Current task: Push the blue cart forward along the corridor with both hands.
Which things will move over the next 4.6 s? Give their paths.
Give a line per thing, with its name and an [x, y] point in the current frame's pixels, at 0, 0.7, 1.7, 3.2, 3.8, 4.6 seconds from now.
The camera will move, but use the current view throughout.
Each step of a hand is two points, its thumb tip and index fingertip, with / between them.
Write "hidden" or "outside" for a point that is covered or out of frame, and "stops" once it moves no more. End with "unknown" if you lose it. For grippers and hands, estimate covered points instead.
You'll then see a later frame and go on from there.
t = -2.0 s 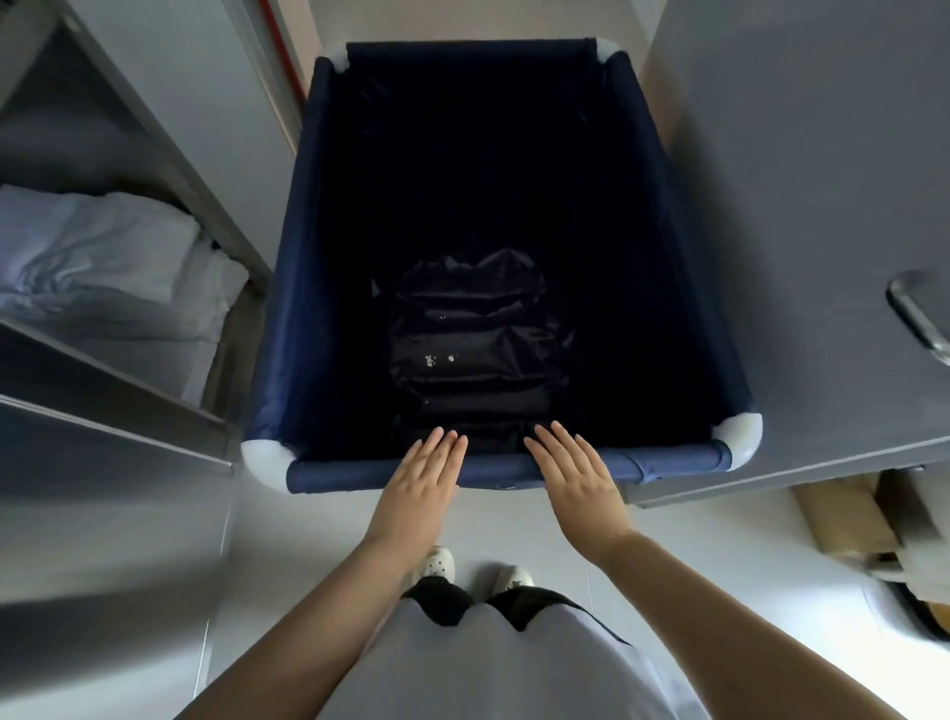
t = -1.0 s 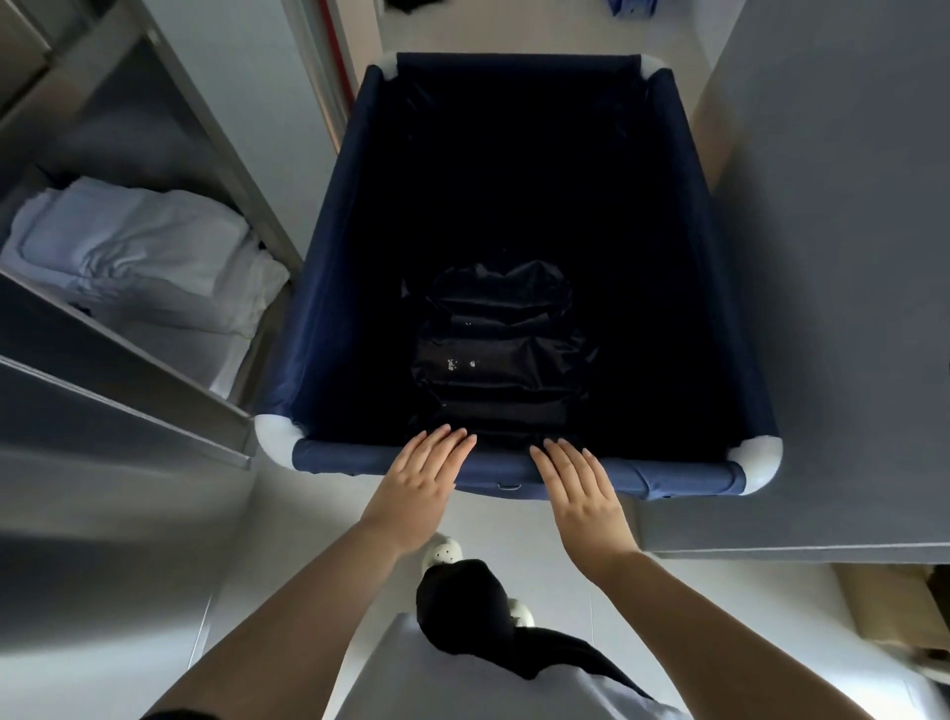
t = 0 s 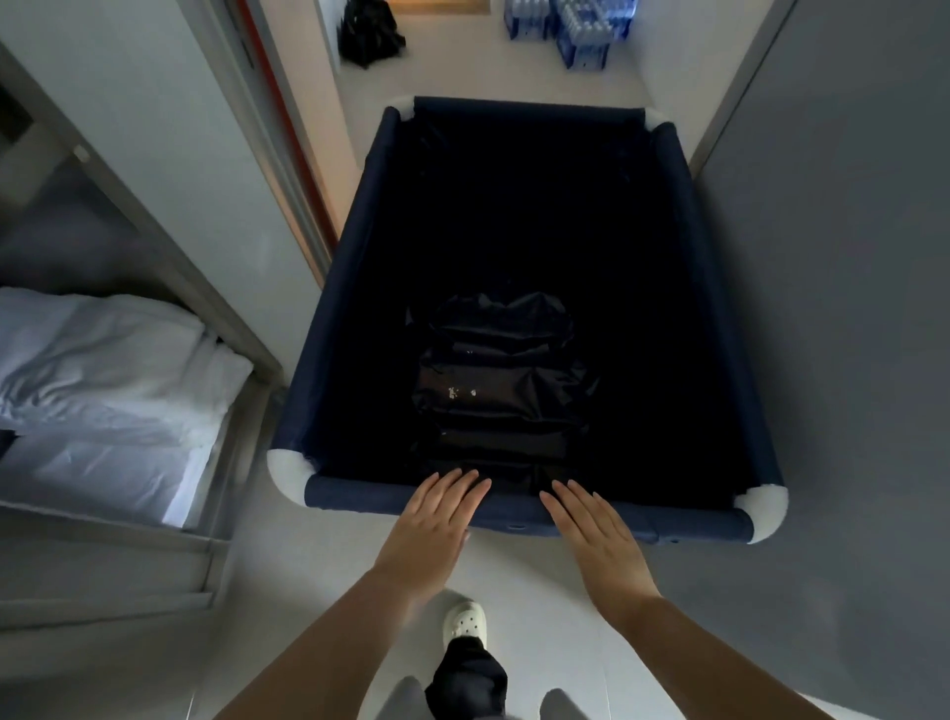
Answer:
blue fabric laundry cart: [528, 309] [529, 220] [536, 100] outside outside outside
left hand: [465, 537]/[479, 484] [472, 423]/[486, 378] [499, 243]/[504, 214] [503, 84]/[514, 63] [501, 58]/[512, 38] [508, 24]/[513, 7]
right hand: [617, 581]/[552, 496] [589, 443]/[547, 385] [576, 266]/[550, 226] [566, 89]/[545, 60] [565, 57]/[542, 34] [563, 15]/[542, 1]

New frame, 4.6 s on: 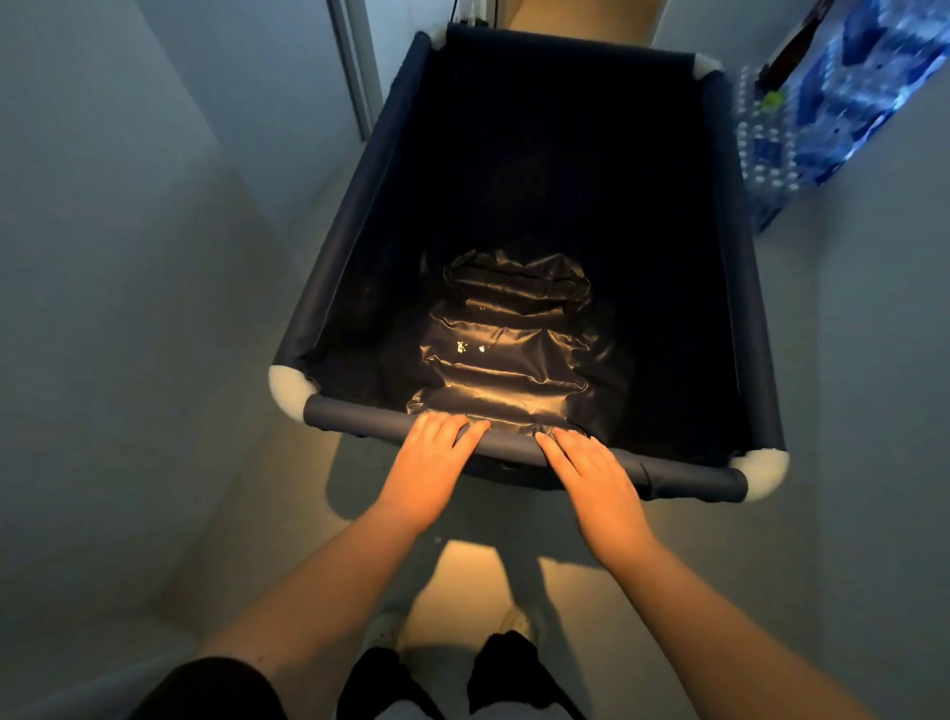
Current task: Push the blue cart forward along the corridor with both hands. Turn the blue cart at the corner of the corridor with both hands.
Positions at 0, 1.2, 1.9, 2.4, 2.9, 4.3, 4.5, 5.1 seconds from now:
blue fabric laundry cart: [546, 255] [497, 320] [506, 386] [531, 461] [464, 477] [432, 297] [428, 266] [482, 215]
left hand: [442, 466]/[476, 422] [553, 542]/[578, 492] [590, 678]/[614, 616] [352, 673]/[364, 600] [262, 589]/[267, 527] [280, 305]/[322, 293] [297, 273]/[336, 269] [370, 194]/[406, 193]
right hand: [587, 489]/[548, 433] [704, 508]/[634, 470] [726, 607]/[687, 549] [478, 642]/[472, 599] [319, 586]/[322, 533] [280, 433]/[297, 358] [298, 394]/[311, 317] [352, 295]/[371, 236]

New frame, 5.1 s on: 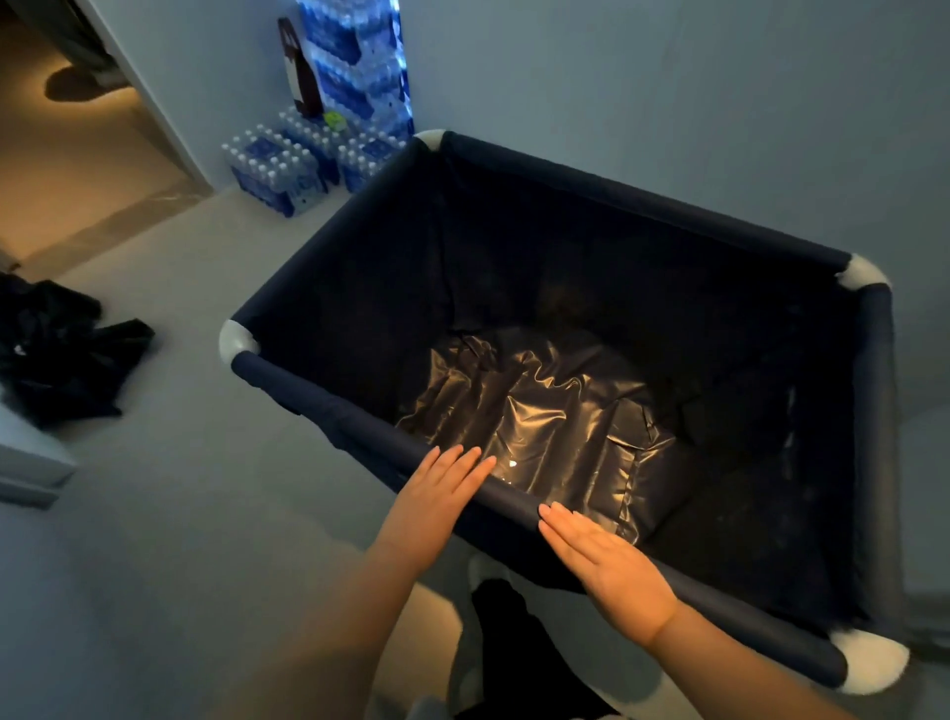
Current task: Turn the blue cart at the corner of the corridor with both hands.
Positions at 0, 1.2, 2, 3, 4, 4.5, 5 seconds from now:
blue fabric laundry cart: [586, 379] [512, 221] [493, 180] [539, 246] [619, 279] [595, 229] [547, 164]
left hand: [439, 501]/[487, 451] [385, 264]/[403, 236] [393, 233]/[413, 224] [446, 336]/[461, 329] [494, 328]/[511, 318] [477, 261]/[501, 243] [456, 203]/[473, 187]
right hand: [597, 571]/[542, 516] [415, 331]/[414, 280] [440, 360]/[452, 306] [542, 513]/[544, 418] [550, 503]/[573, 421] [503, 389]/[534, 327] [480, 312]/[505, 255]

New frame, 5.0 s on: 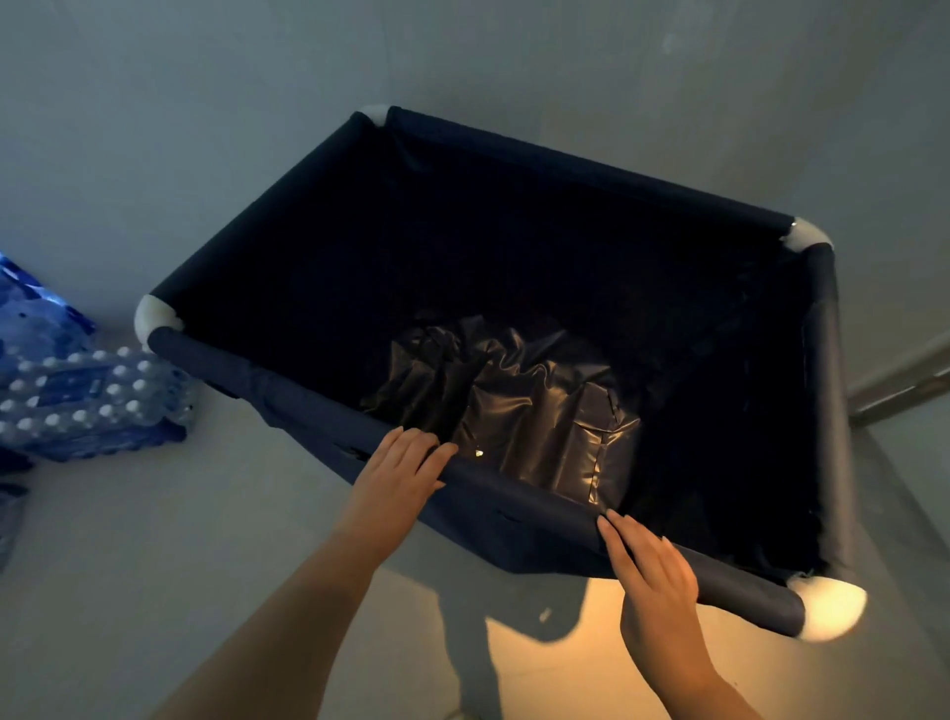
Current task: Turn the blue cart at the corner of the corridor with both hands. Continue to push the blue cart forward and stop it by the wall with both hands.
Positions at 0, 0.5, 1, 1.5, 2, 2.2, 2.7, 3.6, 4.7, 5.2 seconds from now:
blue fabric laundry cart: [520, 349] [385, 341] [286, 390] [363, 403] [530, 366] [586, 337] [733, 267] [890, 207] [716, 197] [653, 202]
left hand: [434, 484]/[442, 446] [336, 503]/[339, 468] [320, 578]/[314, 541] [438, 595]/[422, 551] [604, 522]/[596, 482] [658, 494]/[664, 449] [777, 410]/[773, 373] [883, 311]/[838, 308] [678, 304]/[675, 279] [651, 310]/[642, 290]
right hand: [643, 617]/[601, 516] [569, 579]/[509, 500] [573, 562]/[496, 510] [651, 524]/[584, 489] [782, 453]/[725, 425] [837, 426]/[778, 396] [939, 377]/[887, 345] outside [843, 310]/[806, 300] [804, 318]/[762, 296]

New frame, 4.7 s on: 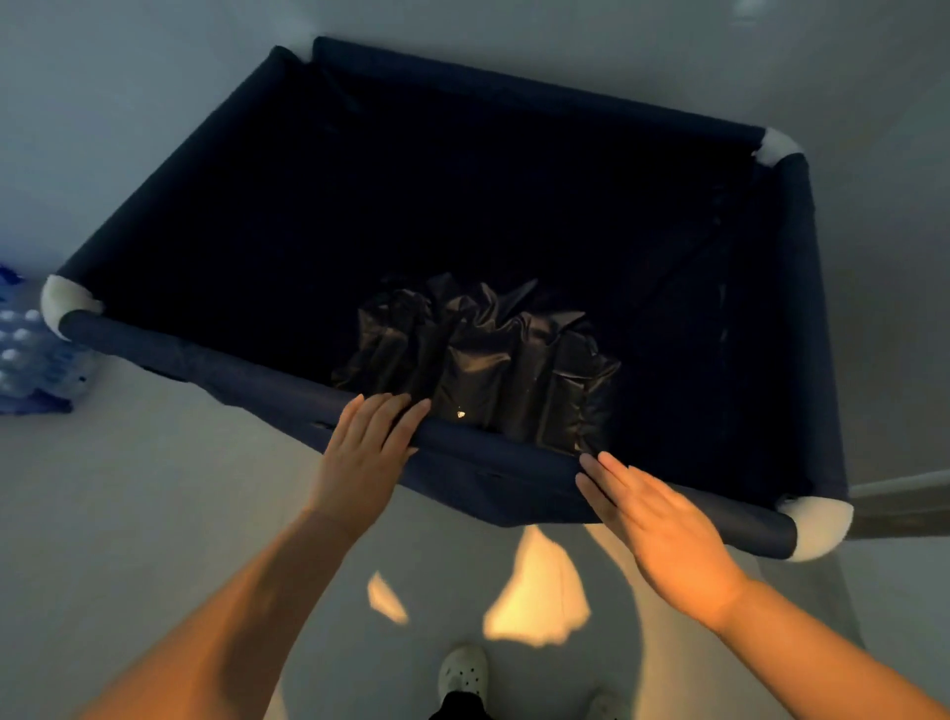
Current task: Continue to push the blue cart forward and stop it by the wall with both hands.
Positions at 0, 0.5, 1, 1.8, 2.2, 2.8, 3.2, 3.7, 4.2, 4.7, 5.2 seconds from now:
blue fabric laundry cart: [482, 290] [415, 282] [390, 290] [485, 291] [556, 276] [635, 252] [650, 257] [649, 256] [675, 269] stops
left hand: [411, 433]/[417, 395] [365, 437]/[365, 404] [417, 464]/[412, 429] [603, 462]/[602, 419] [728, 447]/[711, 399] [790, 406]/[779, 362] [831, 410]/[823, 365] [823, 407]/[822, 357] [785, 413]/[796, 352] [511, 403]/[510, 340] [421, 312]/[434, 251]
right hand: [626, 499]/[587, 467] [598, 483]/[520, 450] [631, 453]/[577, 437] [805, 440]/[772, 398] [882, 425]/[879, 386] [949, 414]/outside outside outside [933, 404]/[948, 370] [635, 369]/[667, 313] [477, 294]/[503, 244]

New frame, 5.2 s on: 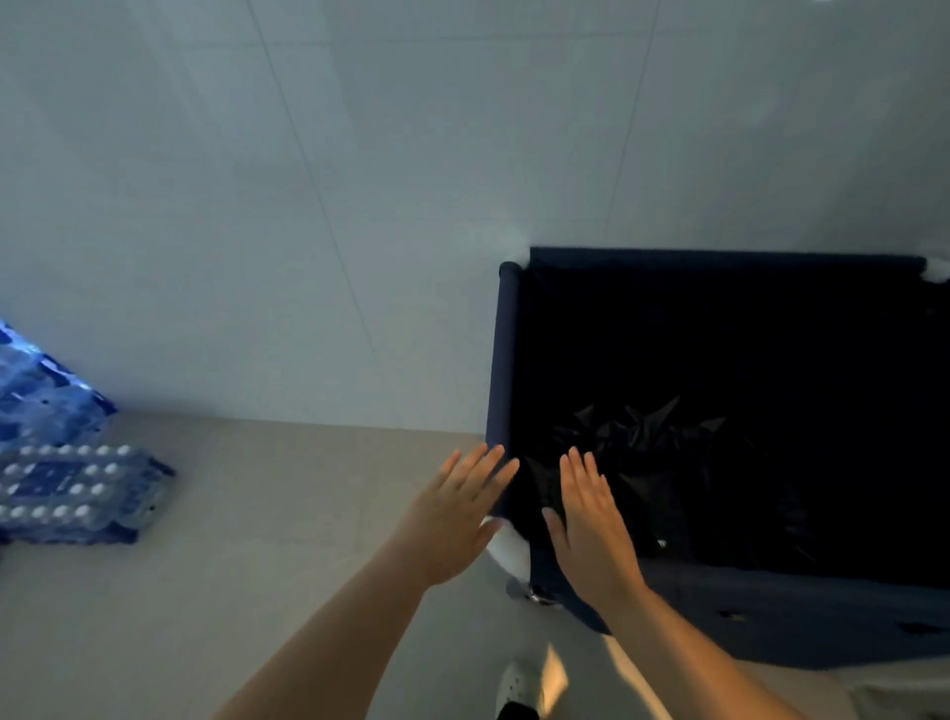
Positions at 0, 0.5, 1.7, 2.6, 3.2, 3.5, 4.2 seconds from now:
left hand: [498, 526]/[508, 467] [481, 406]/[505, 364] [473, 383]/[504, 354] [470, 385]/[508, 359] [461, 387]/[499, 362] [468, 383]/[507, 356] [472, 382]/[509, 355]
right hand: [547, 504]/[568, 454] [501, 395]/[526, 378] [447, 471]/[490, 449] [460, 469]/[500, 449] [451, 471]/[489, 451] [459, 469]/[500, 448] [460, 466]/[500, 452]

